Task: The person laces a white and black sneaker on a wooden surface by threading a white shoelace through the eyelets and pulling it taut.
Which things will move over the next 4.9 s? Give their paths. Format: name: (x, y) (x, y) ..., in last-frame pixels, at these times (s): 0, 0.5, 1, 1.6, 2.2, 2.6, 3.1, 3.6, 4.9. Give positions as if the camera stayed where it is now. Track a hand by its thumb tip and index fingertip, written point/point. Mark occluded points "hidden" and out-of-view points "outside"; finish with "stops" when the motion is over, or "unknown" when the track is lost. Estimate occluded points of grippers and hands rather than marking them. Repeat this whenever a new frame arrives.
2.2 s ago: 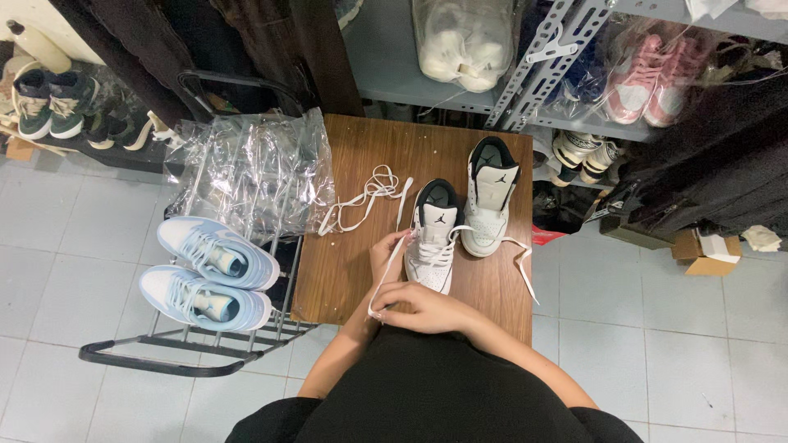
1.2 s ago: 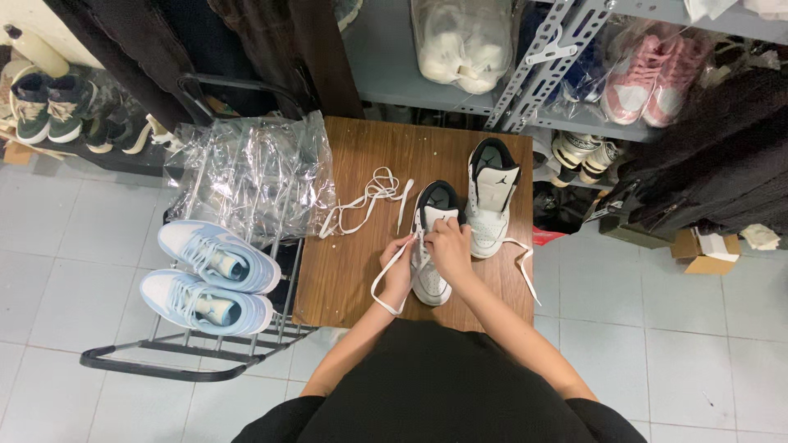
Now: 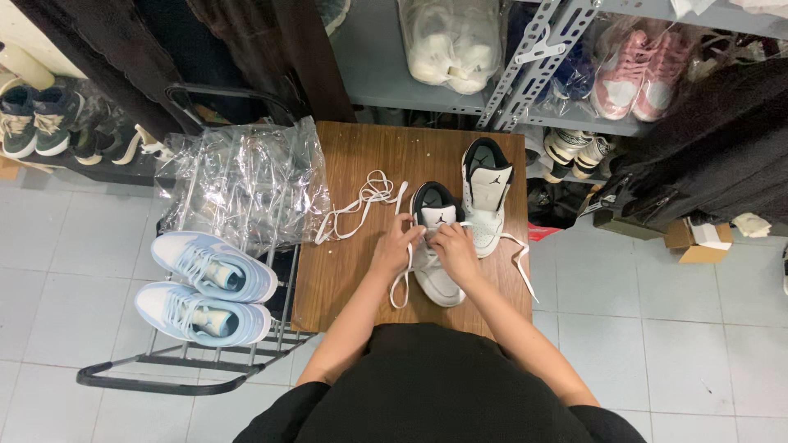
white shoelace: (416, 251) (446, 233) (484, 231) (452, 248) (451, 246) (471, 236) (485, 239) (431, 246) (443, 238)
left hand: (420, 236)/(422, 230) (414, 232)/(416, 229) (415, 249)/(418, 230) (446, 220)/(438, 204) (446, 219)/(439, 205) (445, 218)/(438, 204) (448, 219)/(440, 203) (433, 235)/(429, 223) (361, 207)/(363, 199)
right hand: (433, 246)/(432, 244) (499, 222)/(503, 220) (699, 236)/(688, 234) (470, 270)/(477, 253) (453, 234)/(458, 226) (587, 204)/(566, 199) (583, 225)/(562, 230) (404, 249)/(384, 217) (494, 252)/(495, 256)

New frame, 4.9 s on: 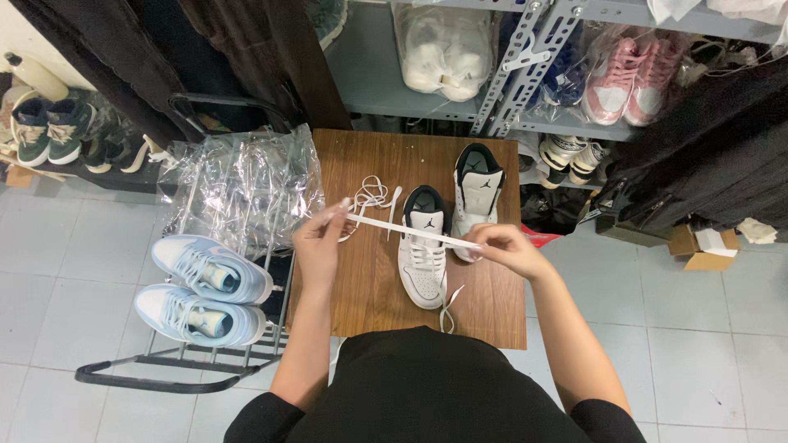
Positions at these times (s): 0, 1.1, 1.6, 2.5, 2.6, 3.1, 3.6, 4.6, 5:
white shoelace: (425, 240) (445, 257) (440, 252) (437, 252) (437, 251) (435, 251) stops
left hand: (343, 210)/(347, 203) (441, 255)/(440, 248) (419, 243)/(425, 206) (422, 243)/(428, 211) (421, 245)/(429, 211) (422, 244)/(429, 207) (415, 236)/(414, 220) (424, 255)/(423, 248) (424, 258)/(421, 247)
right hand: (476, 253)/(478, 257) (454, 265)/(448, 260) (447, 243)/(448, 240) (441, 243)/(442, 242) (442, 244)/(444, 242) (438, 244)/(441, 241) (437, 247)/(438, 242) (442, 247)/(442, 242) (435, 247)/(436, 243)

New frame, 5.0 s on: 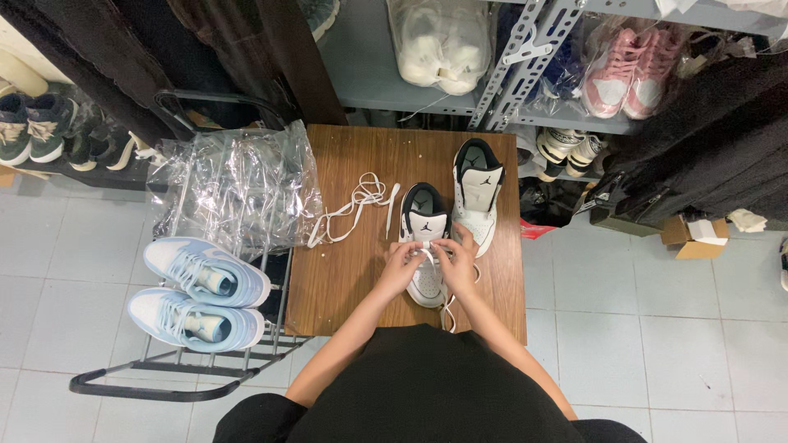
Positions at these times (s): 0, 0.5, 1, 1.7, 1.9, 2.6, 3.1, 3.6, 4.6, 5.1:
white shoelace: (428, 252) (429, 253) (427, 252) (429, 252) (427, 253) (402, 237) (429, 250) (446, 249) (392, 252) (414, 251)
left hand: (423, 259)/(421, 247) (424, 258)/(422, 246) (416, 257)/(416, 245) (424, 252)/(418, 247) (421, 246)/(417, 247) (224, 185)/(226, 184) (416, 249)/(424, 228) (447, 252)/(461, 258) (302, 249)/(306, 243) (416, 247)/(411, 247)
right hand: (435, 248)/(436, 244) (439, 248)/(440, 244) (432, 248)/(434, 243) (436, 245)/(430, 245) (435, 246)/(433, 244) (436, 264)/(446, 257) (459, 252)/(453, 260) (487, 219)/(480, 223) (416, 218)/(421, 216) (412, 221)/(422, 216)

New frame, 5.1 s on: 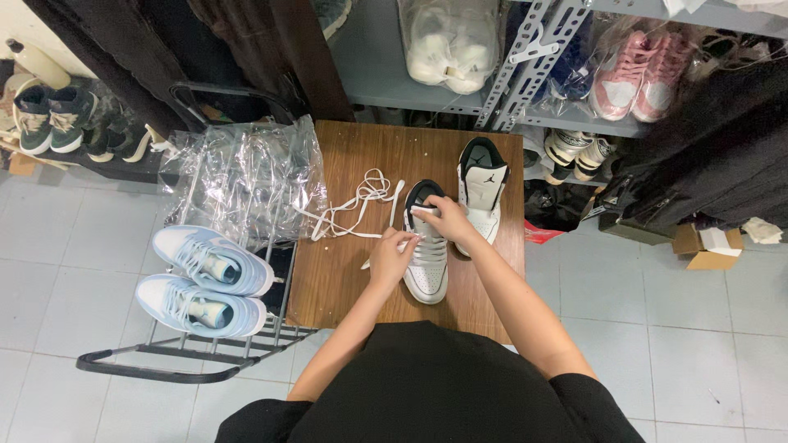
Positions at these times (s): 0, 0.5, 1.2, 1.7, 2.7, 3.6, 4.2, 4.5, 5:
white shoelace: (416, 244) (417, 243) (415, 240) (422, 240) (435, 238) (430, 242) (433, 237) (450, 231) (447, 239)
left hand: (418, 240)/(414, 240) (417, 241)/(415, 240) (424, 238)/(421, 239) (422, 239)/(422, 239) (403, 238)/(402, 234) (407, 228)/(403, 229) (405, 222)/(400, 216) (460, 225)/(464, 220) (443, 235)/(443, 242)
right hand: (415, 215)/(425, 211) (415, 215)/(424, 209) (420, 207)/(430, 198) (433, 243)/(437, 242) (485, 219)/(488, 211) (449, 246)/(449, 244) (459, 232)/(466, 230) (499, 220)/(501, 227) (500, 246)/(514, 249)

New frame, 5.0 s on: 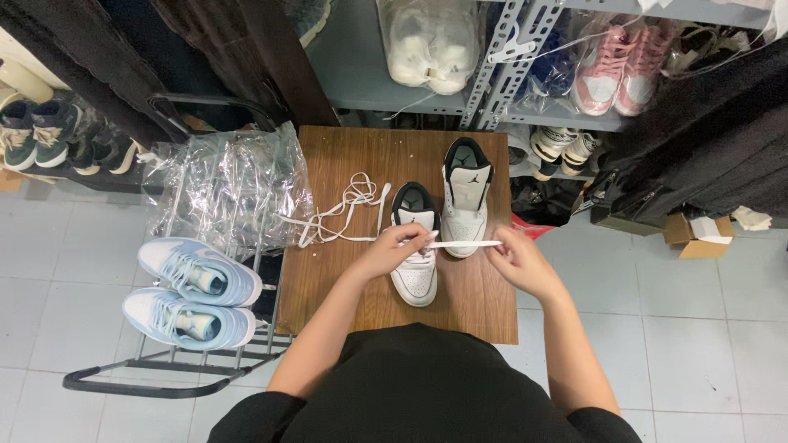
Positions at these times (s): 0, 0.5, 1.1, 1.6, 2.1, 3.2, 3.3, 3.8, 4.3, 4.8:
white shoelace: (433, 245) (430, 255) (428, 253) (421, 257) (423, 250) (434, 245) (434, 246) (434, 249) (420, 245) (385, 235)
left hand: (428, 241)/(430, 248) (408, 253)/(409, 256) (409, 266)/(413, 265) (394, 289)/(396, 284) (414, 257)/(416, 251) (430, 236)/(430, 238) (429, 237)/(430, 238) (429, 237)/(430, 238) (392, 222)/(390, 222) (256, 216)/(255, 225)
right hand: (486, 249)/(500, 252) (497, 254)/(498, 269) (506, 235)/(507, 211) (472, 240)/(474, 234) (446, 237)/(451, 238) (447, 239)/(453, 236) (447, 241)/(453, 238) (444, 239)/(449, 236) (451, 238)/(442, 229) (439, 247)/(438, 233)

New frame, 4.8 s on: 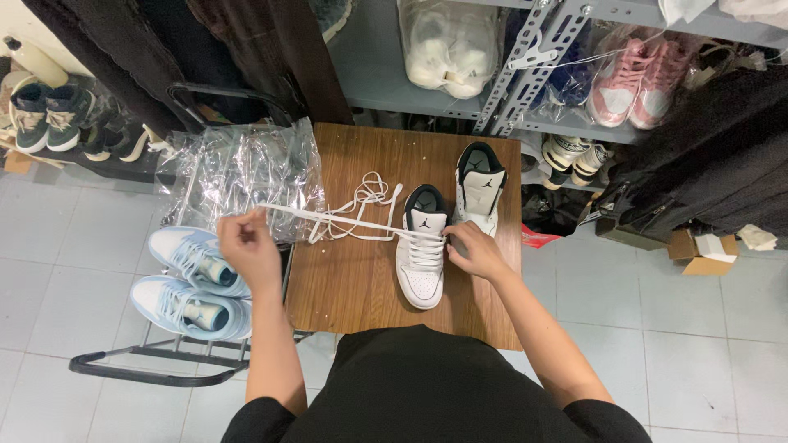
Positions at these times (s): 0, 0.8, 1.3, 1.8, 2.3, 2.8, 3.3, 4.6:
white shoelace: (396, 233) (422, 246) (386, 235) (405, 255) stops
left hand: (270, 208)/(268, 217) (386, 237)/(384, 232) (297, 222)/(295, 206) (359, 238)/(363, 222) (392, 231)/(392, 226) (399, 233)/(396, 231) (400, 235)/(401, 235) (402, 233)/(402, 233)
right hand: (447, 248)/(447, 234) (505, 277)/(516, 260) (403, 251)/(403, 231) (430, 273)/(425, 283) (389, 296)/(387, 288) (416, 238)/(414, 233) stops

